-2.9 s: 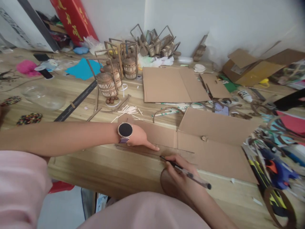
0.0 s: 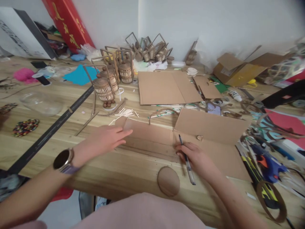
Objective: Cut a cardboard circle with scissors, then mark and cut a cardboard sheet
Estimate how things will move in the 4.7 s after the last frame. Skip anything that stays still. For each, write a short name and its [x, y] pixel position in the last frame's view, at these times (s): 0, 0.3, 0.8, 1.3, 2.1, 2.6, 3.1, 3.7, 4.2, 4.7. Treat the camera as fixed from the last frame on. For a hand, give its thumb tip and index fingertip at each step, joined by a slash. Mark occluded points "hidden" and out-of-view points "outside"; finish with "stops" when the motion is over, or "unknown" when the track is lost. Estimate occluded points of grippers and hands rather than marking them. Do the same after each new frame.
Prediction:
black and clear pen: [187, 160] [180, 156] [177, 151] [177, 155] [168, 161] [165, 162] [159, 160] [159, 160] [166, 161] [177, 164]
left hand: [123, 139]/[131, 133] [128, 162]/[133, 156] [132, 155]/[136, 150] [136, 143]/[140, 138] [138, 148]/[144, 143] [139, 147]/[145, 146] stops
right hand: [179, 152]/[175, 153] [174, 151]/[173, 150] [171, 145]/[169, 144] [163, 144]/[159, 142] [162, 152]/[157, 149] [154, 156]/[153, 156] [150, 156]/[148, 158] [150, 156]/[148, 158] [156, 156]/[155, 160] [163, 158]/[163, 163]

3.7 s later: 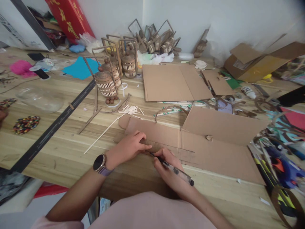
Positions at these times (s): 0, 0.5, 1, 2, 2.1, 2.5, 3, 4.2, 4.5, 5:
black and clear pen: [173, 168] [180, 169] [195, 174] [209, 172] [224, 181] [223, 190] [205, 174] [170, 109] stops
narrow cardboard strip: [157, 149] [157, 150] [157, 150] [156, 150] [157, 150] [160, 146] [177, 131] [162, 121] [161, 125] [149, 127]
left hand: [146, 147]/[151, 148] [145, 147]/[151, 148] [145, 147]/[151, 148] [145, 147]/[151, 148] [144, 148]/[151, 146] [143, 142]/[150, 138] [156, 137]/[159, 130] [154, 119]/[155, 112] [157, 128]/[155, 120] [149, 127]/[145, 122]
right hand: [157, 158]/[155, 159] [164, 158]/[162, 161] [172, 160]/[171, 165] [183, 160]/[183, 167] [190, 163]/[191, 170] [193, 164]/[191, 161] [194, 161]/[192, 149] [206, 172]/[202, 159] [209, 170]/[203, 159] [200, 167]/[194, 156]

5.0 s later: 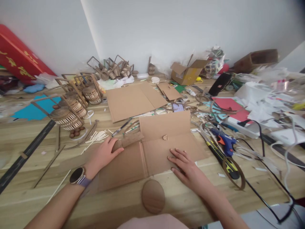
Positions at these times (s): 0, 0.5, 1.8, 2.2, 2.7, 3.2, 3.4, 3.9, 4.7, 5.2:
narrow cardboard strip: [107, 149] [96, 149] [114, 125] [110, 127] stops
large cardboard sheet with flap: [156, 148] [156, 148] [152, 144] [152, 143] [144, 146] [137, 152] [139, 149] [139, 148] [139, 148] [140, 146]
yellow and black utility knife: [220, 155] [220, 155] [225, 146] [189, 149] [198, 148] [192, 148] [188, 148] [186, 149] [195, 147] [193, 146]
cardboard circle: [153, 196] [153, 196] [153, 196] [153, 196] [153, 196] [153, 196] [153, 196] [143, 209] [125, 201] [113, 196]
left hand: [121, 147]/[117, 142] [112, 145]/[108, 138] [138, 130]/[138, 127] [143, 131]/[139, 133] [132, 132]/[131, 136] [123, 137]/[123, 141] [129, 139]/[127, 135] [156, 218]/[155, 190] [145, 172]/[144, 154] [155, 150]/[155, 142]
right hand: [173, 167]/[166, 159] [162, 172]/[156, 165] [223, 136]/[223, 137] [187, 135]/[186, 137] [197, 134]/[191, 133] [190, 142]/[188, 133] [187, 144]/[186, 135] [185, 147]/[184, 135] [195, 143]/[190, 132] [191, 144]/[187, 133]

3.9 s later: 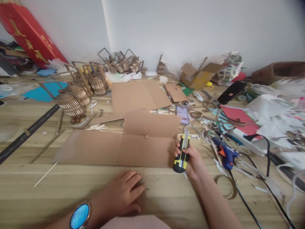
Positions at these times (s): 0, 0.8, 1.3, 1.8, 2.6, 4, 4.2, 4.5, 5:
yellow and black utility knife: [182, 153] [190, 152] [188, 151] [179, 159] [158, 163] hidden hidden hidden hidden
cardboard circle: [128, 204] [111, 192] [101, 185] stops
left hand: [139, 215]/[143, 188] [136, 168]/[138, 151] [150, 149]/[152, 140] [149, 145]/[151, 141] [148, 145]/[150, 140] [151, 147]/[152, 135] [151, 148]/[152, 135] stops
right hand: [181, 150]/[182, 138] [192, 148]/[189, 136] [188, 148]/[186, 137] [181, 143]/[175, 141] [156, 164]/[160, 166] unknown

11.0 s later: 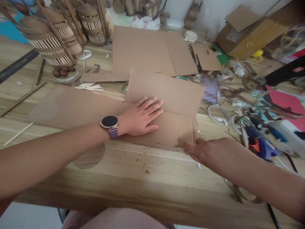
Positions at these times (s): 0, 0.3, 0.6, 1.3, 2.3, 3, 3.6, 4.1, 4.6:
yellow and black utility knife: hidden hidden hidden hidden [158, 142] [193, 150] [212, 154] [193, 144] [148, 139]
right hand: [203, 150]/[187, 147] [207, 148]/[189, 143] [208, 152]/[198, 148] unknown

